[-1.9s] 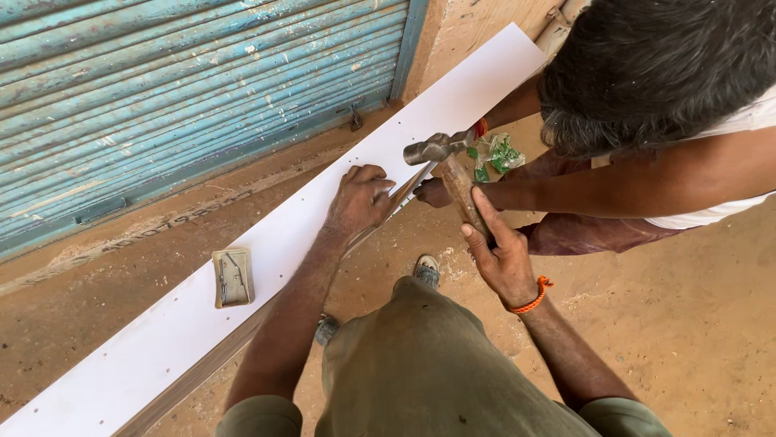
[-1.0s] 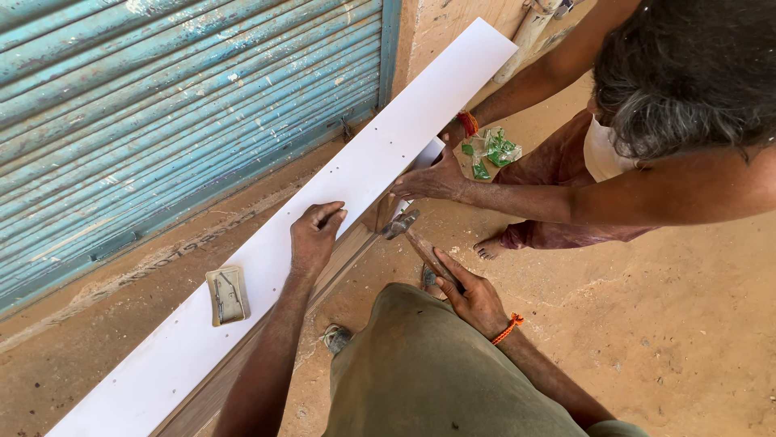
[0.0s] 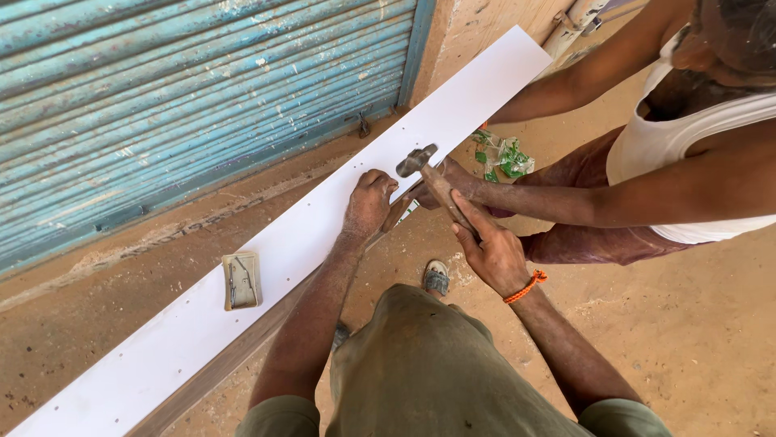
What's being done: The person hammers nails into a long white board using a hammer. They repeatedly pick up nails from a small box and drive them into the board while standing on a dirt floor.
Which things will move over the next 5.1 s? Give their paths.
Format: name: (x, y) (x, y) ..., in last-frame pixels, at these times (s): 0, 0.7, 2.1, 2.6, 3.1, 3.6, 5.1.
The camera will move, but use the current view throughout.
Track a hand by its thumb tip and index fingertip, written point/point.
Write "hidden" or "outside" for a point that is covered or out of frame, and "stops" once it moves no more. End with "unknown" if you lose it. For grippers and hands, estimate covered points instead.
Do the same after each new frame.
wooden-handled hammer: (444, 194) (422, 200) (422, 192) (412, 210) (393, 224) (387, 231) (379, 242)
left hand: (393, 189)/(392, 186) (243, 270)/(238, 267) (306, 243)/(307, 241) (334, 224)/(332, 219) (349, 223)/(348, 221) (345, 226)/(345, 222) (238, 293)/(229, 291)
right hand: (453, 232)/(456, 194) (442, 226)/(445, 196) (439, 226)/(437, 183) (429, 239)/(423, 202) (412, 260)/(408, 219) (417, 266)/(405, 225) (406, 275)/(392, 238)

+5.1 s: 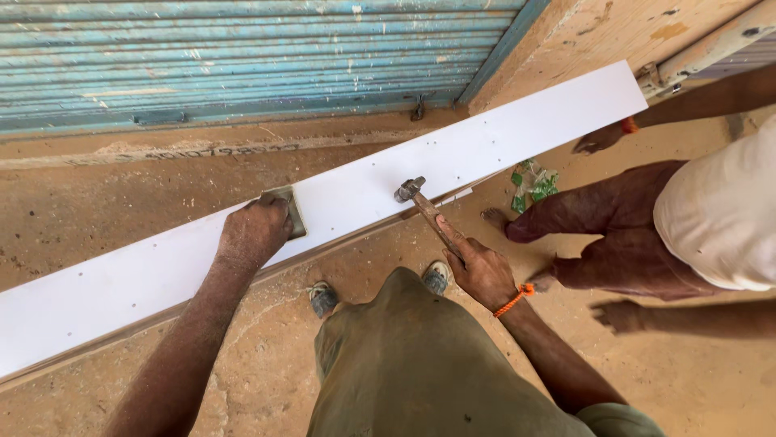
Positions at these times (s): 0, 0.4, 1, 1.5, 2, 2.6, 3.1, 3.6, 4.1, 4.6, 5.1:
wooden-handled hammer: (433, 218) (449, 221) (469, 233) (436, 221) (420, 225) (405, 223) (400, 223) (399, 219) (410, 222) (408, 225) (309, 209)
small beige nail box: (287, 211) (287, 211) (287, 211) (287, 211) (287, 211) (287, 211) (287, 211) (287, 211) (271, 220) (245, 245) (308, 256)
bunch of small nails: hidden hidden hidden hidden hidden (269, 215) (266, 220) (263, 224) (258, 233) (225, 257) (290, 280)
left hand: (285, 220)/(276, 216) (302, 229)/(298, 221) (305, 213)/(303, 203) (375, 209)/(374, 188) (375, 214)/(364, 177) (278, 214)/(265, 200) (274, 213)/(262, 194) (271, 217)/(261, 199) (257, 228)/(249, 207) (230, 254)/(209, 231) (290, 267)/(276, 244)
right hand: (448, 259)/(449, 219) (464, 255)/(467, 224) (462, 270)/(483, 230) (440, 261)/(452, 217) (439, 262)/(435, 222) (434, 264)/(428, 222) (426, 255)/(426, 221) (424, 259)/(418, 224) (429, 258)/(427, 224) (415, 262)/(420, 236) (315, 254)/(305, 228)

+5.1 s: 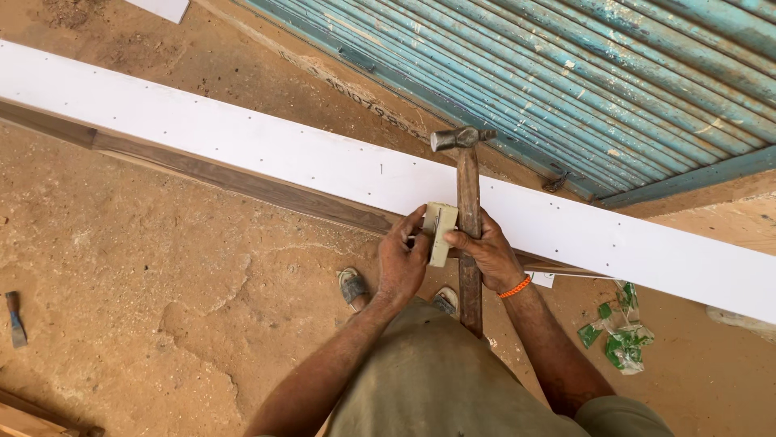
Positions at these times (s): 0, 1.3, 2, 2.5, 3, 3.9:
wooden-handled hammer: (468, 200) (329, 100) (520, 290) (399, 279) (310, 247) (143, 277)
small beige nail box: (438, 233) (308, 136) (482, 296) (380, 306) (310, 275) (160, 311)
bunch of small nails: (411, 239) hidden hidden (239, 256) (151, 294) hidden
left hand: (420, 230)/(421, 207) (266, 176)/(287, 178) (295, 223)/(303, 225) (221, 239)/(243, 236) (134, 292)/(154, 276) outside
right hand: (448, 235)/(450, 211) (310, 132)/(317, 111) (481, 299)/(497, 279) (377, 309)/(387, 279) (307, 288)/(310, 255) (150, 312)/(139, 285)

